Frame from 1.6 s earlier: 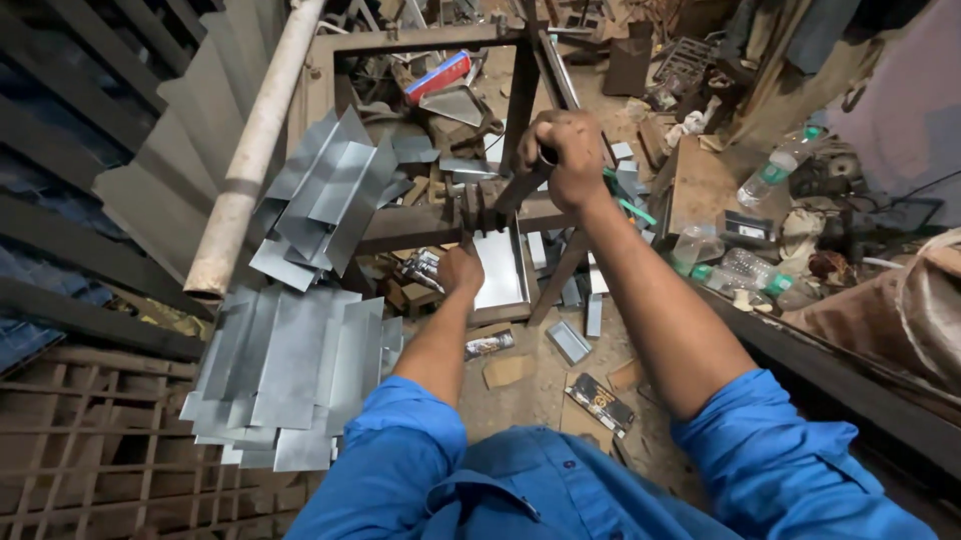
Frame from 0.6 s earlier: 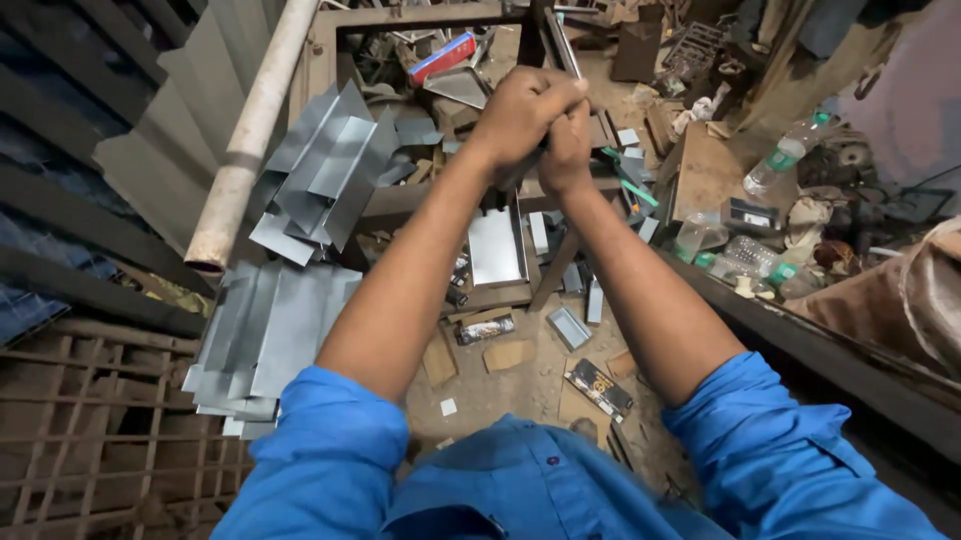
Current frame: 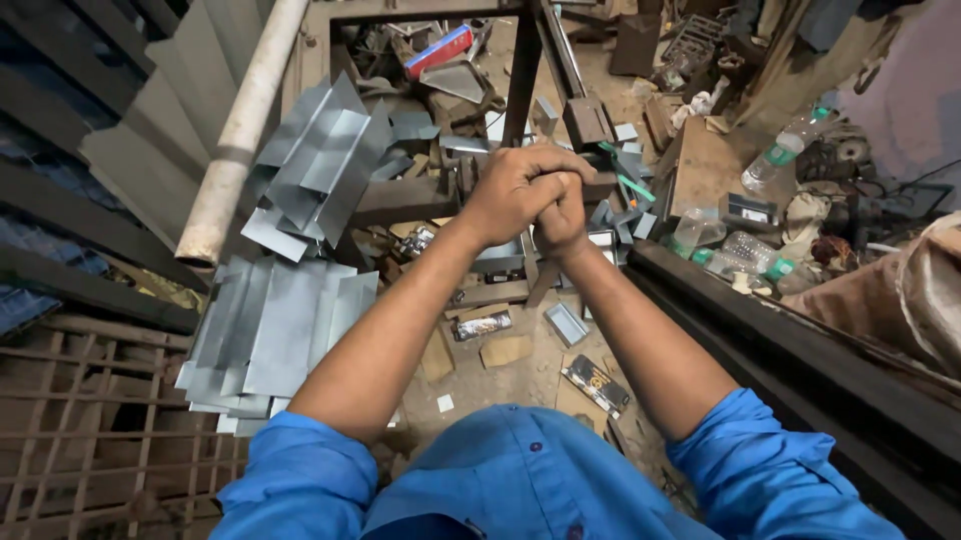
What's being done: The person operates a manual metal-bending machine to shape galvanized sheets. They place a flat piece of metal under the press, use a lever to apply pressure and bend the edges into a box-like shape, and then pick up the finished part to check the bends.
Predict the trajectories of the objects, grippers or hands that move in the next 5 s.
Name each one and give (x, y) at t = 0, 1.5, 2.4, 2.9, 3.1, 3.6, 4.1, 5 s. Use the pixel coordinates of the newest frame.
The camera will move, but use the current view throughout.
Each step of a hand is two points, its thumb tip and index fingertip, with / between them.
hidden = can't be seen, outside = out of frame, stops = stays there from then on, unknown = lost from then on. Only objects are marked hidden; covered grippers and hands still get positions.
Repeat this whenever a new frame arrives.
galvanized sheet metal box: (500, 252) (494, 235) (492, 222) (491, 219) (494, 220) (490, 228) (552, 258) (548, 164)
rusty steel pipe press lever: (529, 225) (515, 119) (516, 68) (513, 68) (515, 70) (513, 64) (523, 118) (528, 249)
left hand: (562, 179)/(583, 174) (579, 8)/(551, 41) outside outside outside outside outside/(554, 26) (552, 191)/(529, 178)
right hand: (534, 192)/(522, 162) (490, 277)/(488, 274) (489, 272)/(491, 259) (485, 273)/(488, 250) (486, 274)/(492, 253) (468, 280)/(488, 261) (526, 322)/(534, 308) (575, 252)/(572, 247)

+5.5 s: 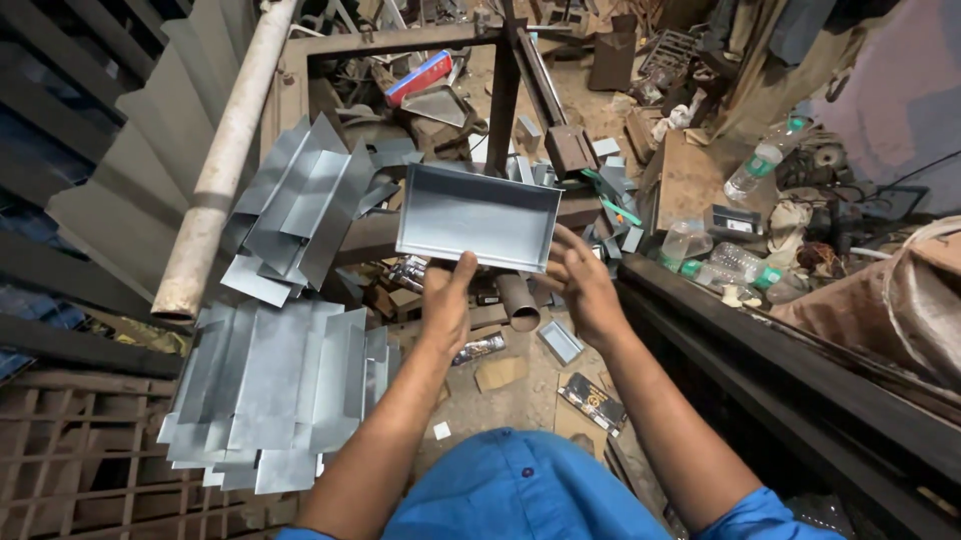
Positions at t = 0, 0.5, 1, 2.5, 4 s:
galvanized sheet metal box: (478, 219) (496, 217) (499, 223) (498, 230) (491, 210)
left hand: (470, 258)/(469, 241) (481, 257)/(481, 250) (433, 229)/(424, 206) (450, 301)/(405, 202) (408, 205)/(421, 203)
right hand: (569, 250)/(555, 228) (549, 256)/(542, 229) (558, 251)/(550, 222) (633, 219)/(573, 185) (572, 203)/(557, 185)

